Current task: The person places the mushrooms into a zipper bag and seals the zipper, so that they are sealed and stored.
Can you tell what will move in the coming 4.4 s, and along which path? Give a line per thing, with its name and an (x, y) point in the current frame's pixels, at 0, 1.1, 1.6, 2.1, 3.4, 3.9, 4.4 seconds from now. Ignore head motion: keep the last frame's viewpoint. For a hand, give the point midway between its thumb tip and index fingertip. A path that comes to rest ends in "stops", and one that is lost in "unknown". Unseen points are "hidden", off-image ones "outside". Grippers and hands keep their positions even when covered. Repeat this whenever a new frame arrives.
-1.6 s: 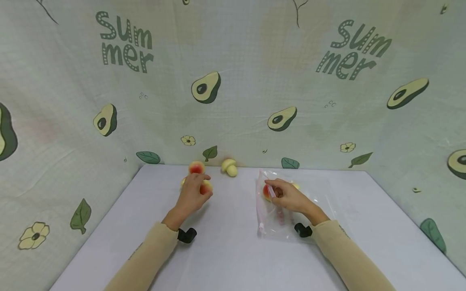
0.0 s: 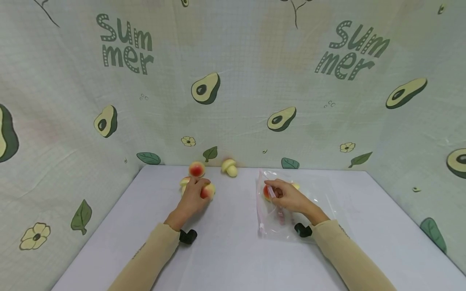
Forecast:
cream toy mushroom with red cap: (208, 192) (226, 196) (236, 197) (242, 196) (251, 192) (254, 191) (262, 192)
left hand: (208, 193) (228, 197) (238, 199) (245, 197) (254, 193) (256, 191) (260, 193)

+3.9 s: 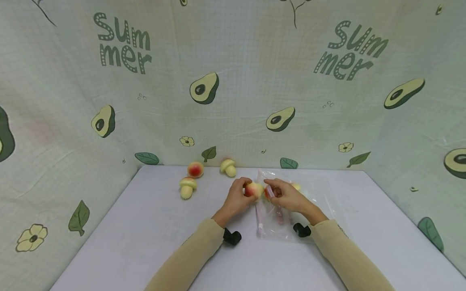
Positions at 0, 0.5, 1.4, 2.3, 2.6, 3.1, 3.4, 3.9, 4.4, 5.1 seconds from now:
cream toy mushroom with red cap: (253, 192) (261, 192) (264, 191) stops
left hand: (255, 192) (259, 193) (260, 192) (263, 193) (262, 194) (252, 195) (241, 195) (220, 190) (204, 182) (194, 187)

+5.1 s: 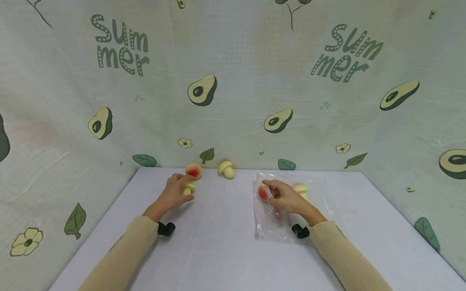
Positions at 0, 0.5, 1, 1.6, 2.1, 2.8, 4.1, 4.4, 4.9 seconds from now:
cream toy mushroom with red cap: (188, 188) (187, 189) (187, 189) (198, 191) (218, 198) (239, 203) (257, 209) (258, 208) (261, 208)
left hand: (192, 189) (188, 190) (187, 190) (199, 192) (220, 201) (242, 206) (257, 210) stops

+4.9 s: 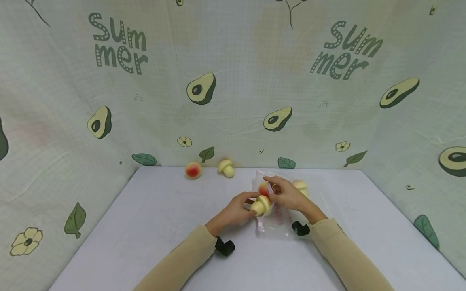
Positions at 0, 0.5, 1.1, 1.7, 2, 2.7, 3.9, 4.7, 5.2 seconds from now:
cream toy mushroom with red cap: (261, 206) (264, 206) (265, 204) (268, 204) (271, 205) (275, 205) stops
left hand: (260, 207) (262, 206) (259, 205) (263, 204) (266, 205) (268, 205) (236, 193) (198, 172) (193, 169)

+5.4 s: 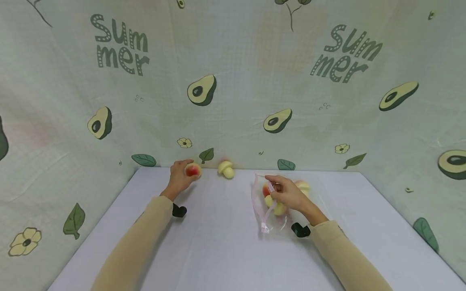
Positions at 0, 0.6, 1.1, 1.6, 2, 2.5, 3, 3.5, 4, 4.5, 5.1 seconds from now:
cream toy mushroom with red cap: (193, 171) (194, 171) (195, 171) (198, 175) (204, 180) (220, 188) (236, 195) (249, 198) (253, 199) (255, 200) (258, 201)
left hand: (194, 170) (195, 170) (194, 171) (199, 176) (207, 181) (222, 189) (239, 197) (253, 200) (258, 200) (259, 201) (256, 203)

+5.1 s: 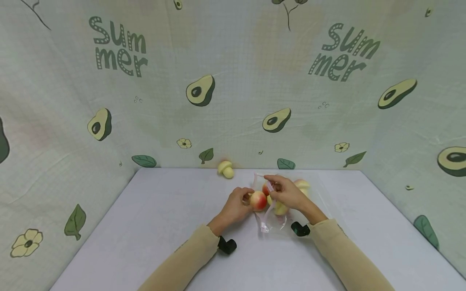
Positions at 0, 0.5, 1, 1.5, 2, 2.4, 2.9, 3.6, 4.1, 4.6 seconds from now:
cream toy mushroom with red cap: (258, 200) (257, 200) (258, 201) (258, 203) (258, 199) (261, 200) (265, 203) (268, 204) (270, 206) (272, 206)
left hand: (255, 203) (256, 203) (255, 205) (254, 206) (254, 202) (258, 202) (263, 205) stops

